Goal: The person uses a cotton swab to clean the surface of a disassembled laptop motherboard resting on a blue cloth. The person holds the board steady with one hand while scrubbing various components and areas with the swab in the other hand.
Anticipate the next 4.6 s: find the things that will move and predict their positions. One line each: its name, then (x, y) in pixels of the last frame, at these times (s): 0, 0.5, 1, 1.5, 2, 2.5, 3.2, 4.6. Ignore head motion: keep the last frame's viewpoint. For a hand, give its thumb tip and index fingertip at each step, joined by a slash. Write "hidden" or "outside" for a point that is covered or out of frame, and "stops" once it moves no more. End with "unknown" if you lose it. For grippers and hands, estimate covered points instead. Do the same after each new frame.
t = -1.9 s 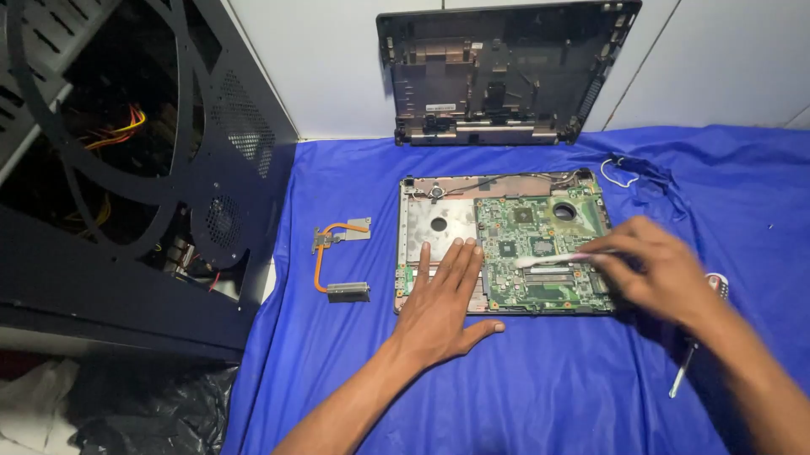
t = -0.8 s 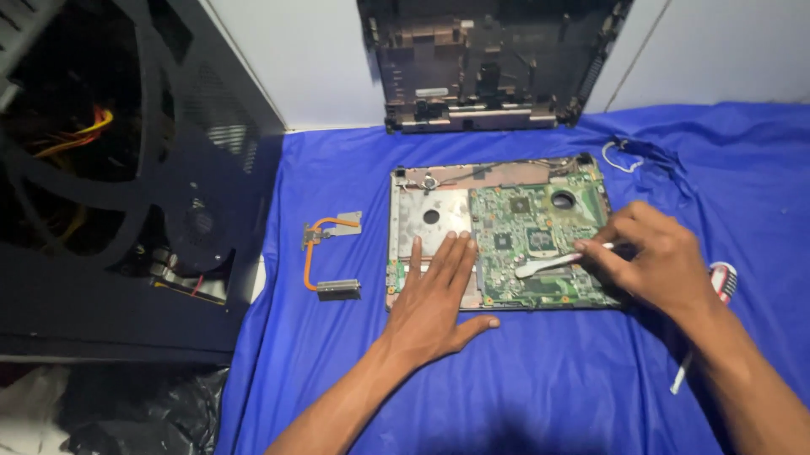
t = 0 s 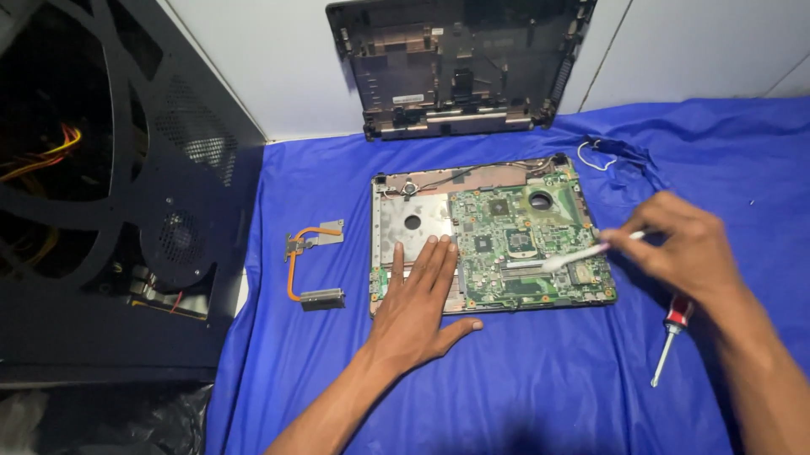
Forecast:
white and pink toothbrush: (596, 249) (584, 247) (594, 235) (622, 237) (620, 257) (640, 262) (657, 253) (653, 241)
right hand: (602, 240)/(624, 237) (591, 239)/(611, 234) (620, 202)/(637, 221) (655, 205)/(673, 220) (644, 219)/(666, 236) (656, 226)/(677, 237) (687, 216)/(709, 233) (678, 218)/(703, 237)

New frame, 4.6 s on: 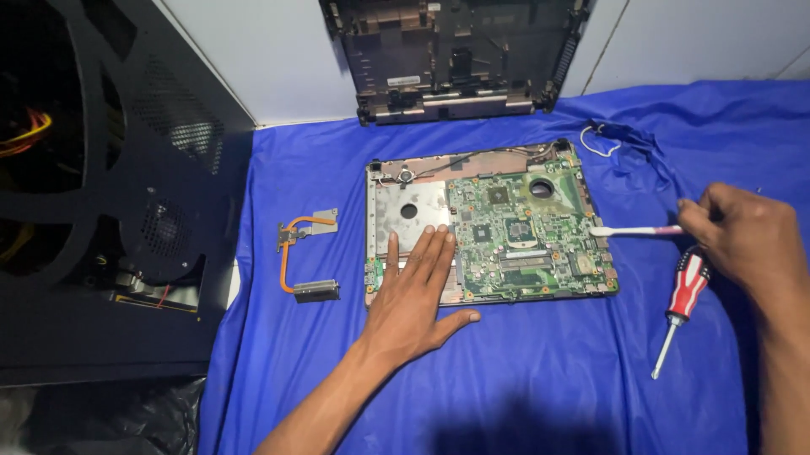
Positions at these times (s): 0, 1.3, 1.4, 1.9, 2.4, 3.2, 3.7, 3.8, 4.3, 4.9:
white and pink toothbrush: (656, 230) (651, 258) (662, 257) (614, 254) (536, 263) (487, 308) (472, 299) (467, 272) (464, 246) (468, 258)
left hand: (481, 316)/(451, 236) (481, 316)/(452, 235) (481, 316)/(452, 236) (481, 316)/(450, 236) (478, 314)/(450, 234) (477, 315)/(447, 235) (469, 308)/(448, 237) (466, 310)/(449, 239) (465, 310)/(448, 236) (454, 310)/(447, 238)
right hand: (683, 207)/(707, 226) (666, 227)/(697, 241) (680, 222)/(708, 232) (638, 215)/(662, 230) (558, 226)/(583, 247) (525, 362)/(498, 309) (485, 360)/(477, 301) (481, 323)/(474, 273) (480, 295)/(472, 255) (478, 303)/(473, 257)

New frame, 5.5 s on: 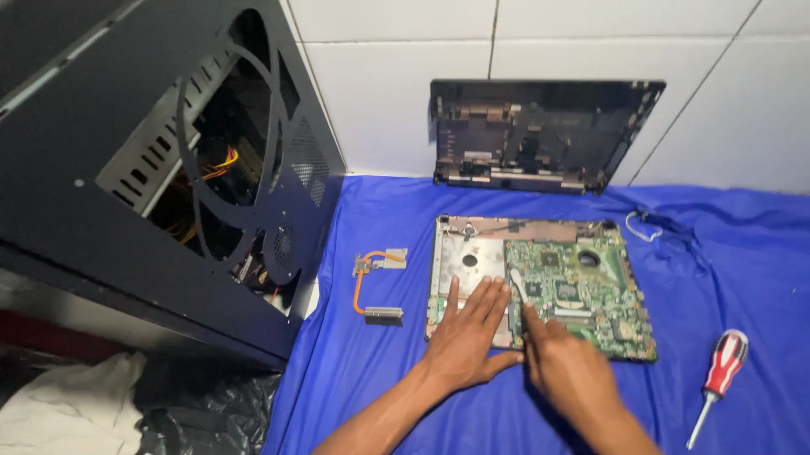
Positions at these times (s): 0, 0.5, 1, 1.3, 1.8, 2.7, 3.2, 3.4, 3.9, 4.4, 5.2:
white and pink toothbrush: (525, 301) (561, 272) (578, 269) (595, 280) (592, 307) (582, 315) (571, 333) (592, 310) (588, 304) (586, 300) (580, 303)
right hand: (526, 344)/(527, 304) (590, 298)/(567, 272) (600, 281)/(583, 268) (617, 296)/(603, 280) (603, 313)/(602, 309) (593, 320)/(609, 317) (579, 335)/(596, 332) (601, 313)/(614, 309) (599, 311)/(604, 305) (597, 308)/(609, 307) (589, 310)/(598, 308)

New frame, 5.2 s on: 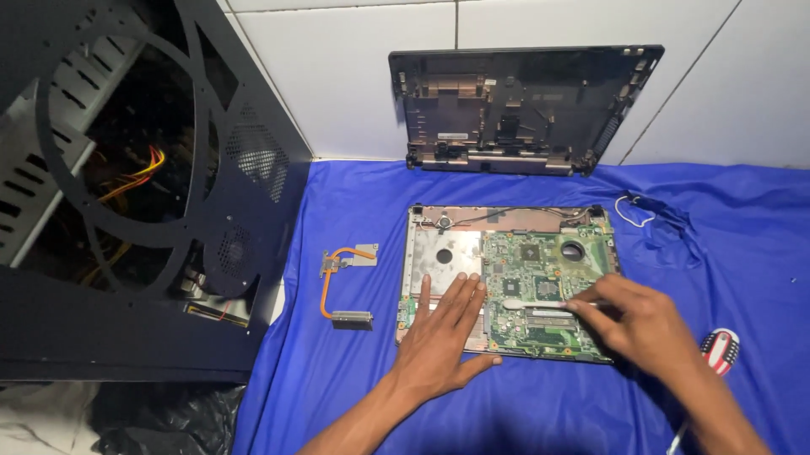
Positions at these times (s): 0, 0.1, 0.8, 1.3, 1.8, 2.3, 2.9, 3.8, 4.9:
white and pink toothbrush: (561, 305) (583, 293) (581, 279) (565, 250) (545, 248) (531, 245) (536, 251) (527, 249) (585, 265)
right hand: (570, 313)/(580, 309) (594, 301)/(600, 293) (596, 288)/(604, 286) (588, 265)/(580, 249) (563, 275)/(555, 259) (550, 282)/(542, 255) (546, 274)/(547, 255) (541, 276)/(537, 251) (619, 284)/(592, 265)

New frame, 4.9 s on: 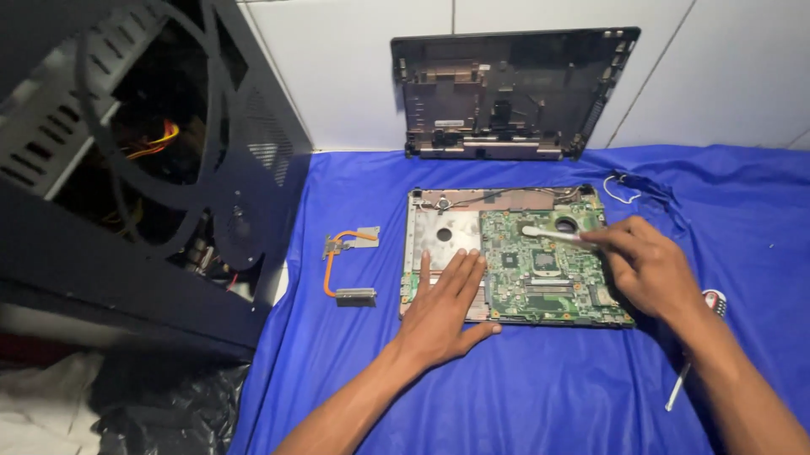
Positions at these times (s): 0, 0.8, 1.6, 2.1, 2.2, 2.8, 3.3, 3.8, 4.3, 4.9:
white and pink toothbrush: (577, 238) (586, 261) (553, 279) (558, 265) (548, 280) (552, 258) (545, 265) (541, 261) (502, 287) (500, 276)
right hand: (610, 253)/(584, 236) (608, 264)/(595, 255) (579, 281)/(563, 279) (582, 271)/(567, 266) (570, 280)/(556, 279) (571, 269)/(566, 265) (568, 269)/(556, 265) (566, 264)/(559, 260) (499, 320)/(509, 308) (508, 307)/(506, 300)

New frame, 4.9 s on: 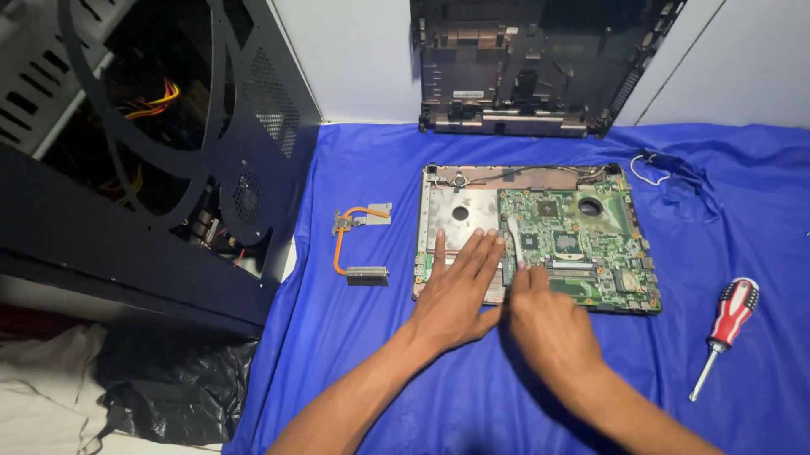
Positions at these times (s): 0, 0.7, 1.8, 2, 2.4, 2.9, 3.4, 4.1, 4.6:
white and pink toothbrush: (520, 258) (524, 226) (561, 236) (594, 218) (587, 224) (586, 242) (576, 259) (580, 265) (585, 254)
right hand: (528, 290)/(526, 283) (533, 260)/(530, 250) (574, 263)/(566, 245) (620, 229)/(607, 212) (601, 227)/(606, 223) (599, 243)/(608, 235) (585, 253)/(597, 254) (590, 260)/(601, 258) (592, 252)/(605, 248)

